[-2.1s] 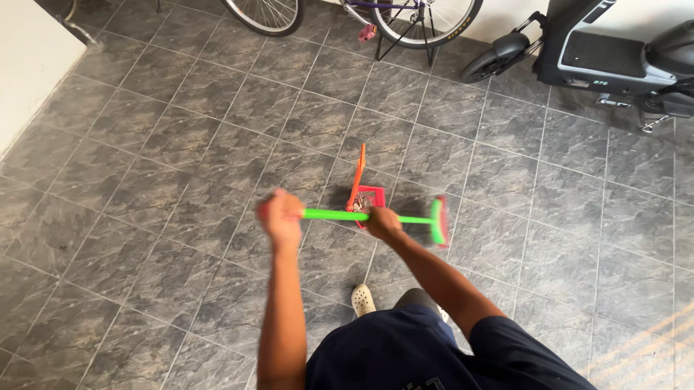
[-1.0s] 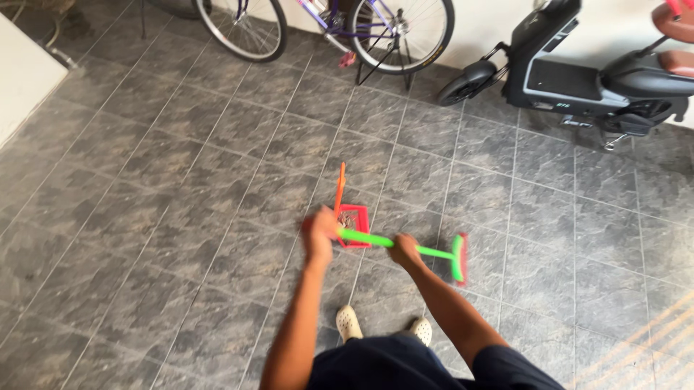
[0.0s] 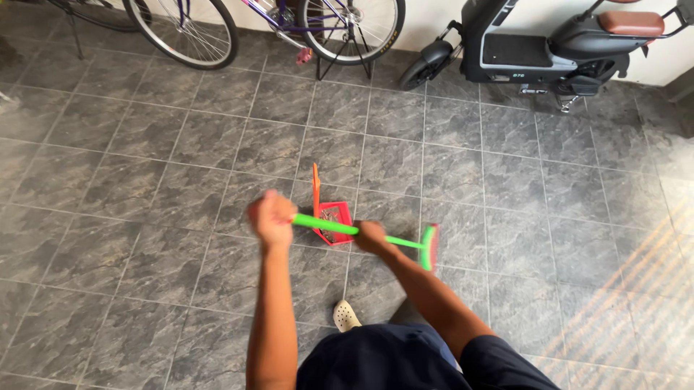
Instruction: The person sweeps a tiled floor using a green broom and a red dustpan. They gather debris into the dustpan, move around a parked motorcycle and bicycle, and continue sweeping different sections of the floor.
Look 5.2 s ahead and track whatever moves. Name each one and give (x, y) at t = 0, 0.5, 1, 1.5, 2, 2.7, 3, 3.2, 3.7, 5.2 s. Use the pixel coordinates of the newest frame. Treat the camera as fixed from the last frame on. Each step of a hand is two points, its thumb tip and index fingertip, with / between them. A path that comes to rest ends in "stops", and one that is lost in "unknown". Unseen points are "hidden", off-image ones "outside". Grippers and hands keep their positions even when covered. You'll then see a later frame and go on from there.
green broom: (356, 231) (415, 241) (335, 223) (439, 213) (363, 227) (443, 206) (380, 208) (365, 200) (394, 105) (236, 68)
red dustpan with orange handle: (333, 220) (333, 220) (333, 220) (333, 220) (333, 220) (333, 220) (333, 220) (333, 220) (333, 220) (265, 211)
left hand: (267, 195)/(270, 217) (373, 224)/(372, 240) (271, 208)/(279, 239) (388, 218)/(394, 239) (324, 247)/(334, 267) (403, 208)/(415, 222) (346, 200)/(357, 226) (347, 169)/(357, 194) (334, 159)/(302, 166) (254, 193)/(262, 201)
right hand: (350, 231)/(351, 232) (409, 239)/(417, 233) (324, 230)/(327, 229) (424, 220)/(425, 214) (345, 237)/(335, 232) (434, 210)/(435, 206) (352, 219)/(348, 215) (338, 216)/(339, 217) (377, 122)/(390, 133) (231, 85)/(237, 90)

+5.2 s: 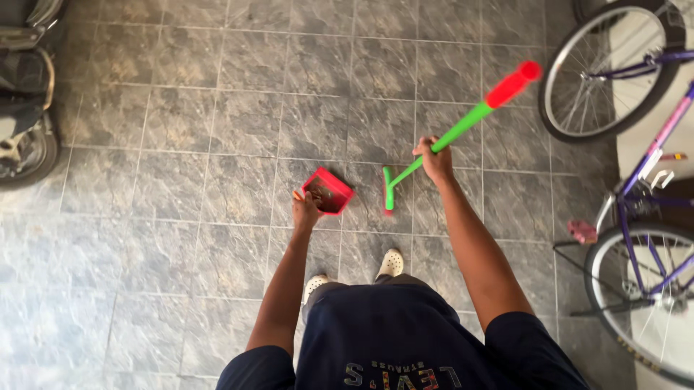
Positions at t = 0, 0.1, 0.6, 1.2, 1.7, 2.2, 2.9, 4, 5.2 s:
green broom: (445, 141) (448, 135) (439, 133) (441, 146) (438, 145) (431, 145) (377, 145) (361, 213) (383, 213)
left hand: (310, 186)/(308, 194) (308, 184)/(304, 195) (314, 180)/(296, 181) (320, 162)/(304, 163) (307, 157)/(307, 169) (311, 163)/(300, 167) (310, 86)/(374, 89) (356, 227)/(362, 247) (328, 264)/(343, 269)
right hand: (422, 140)/(420, 147) (421, 141)/(419, 142) (415, 142)/(412, 146) (416, 146)/(412, 149) (416, 147)/(412, 150) (407, 146)/(406, 150) (382, 150)/(380, 146) (340, 205)/(337, 198) (364, 210)/(358, 204)

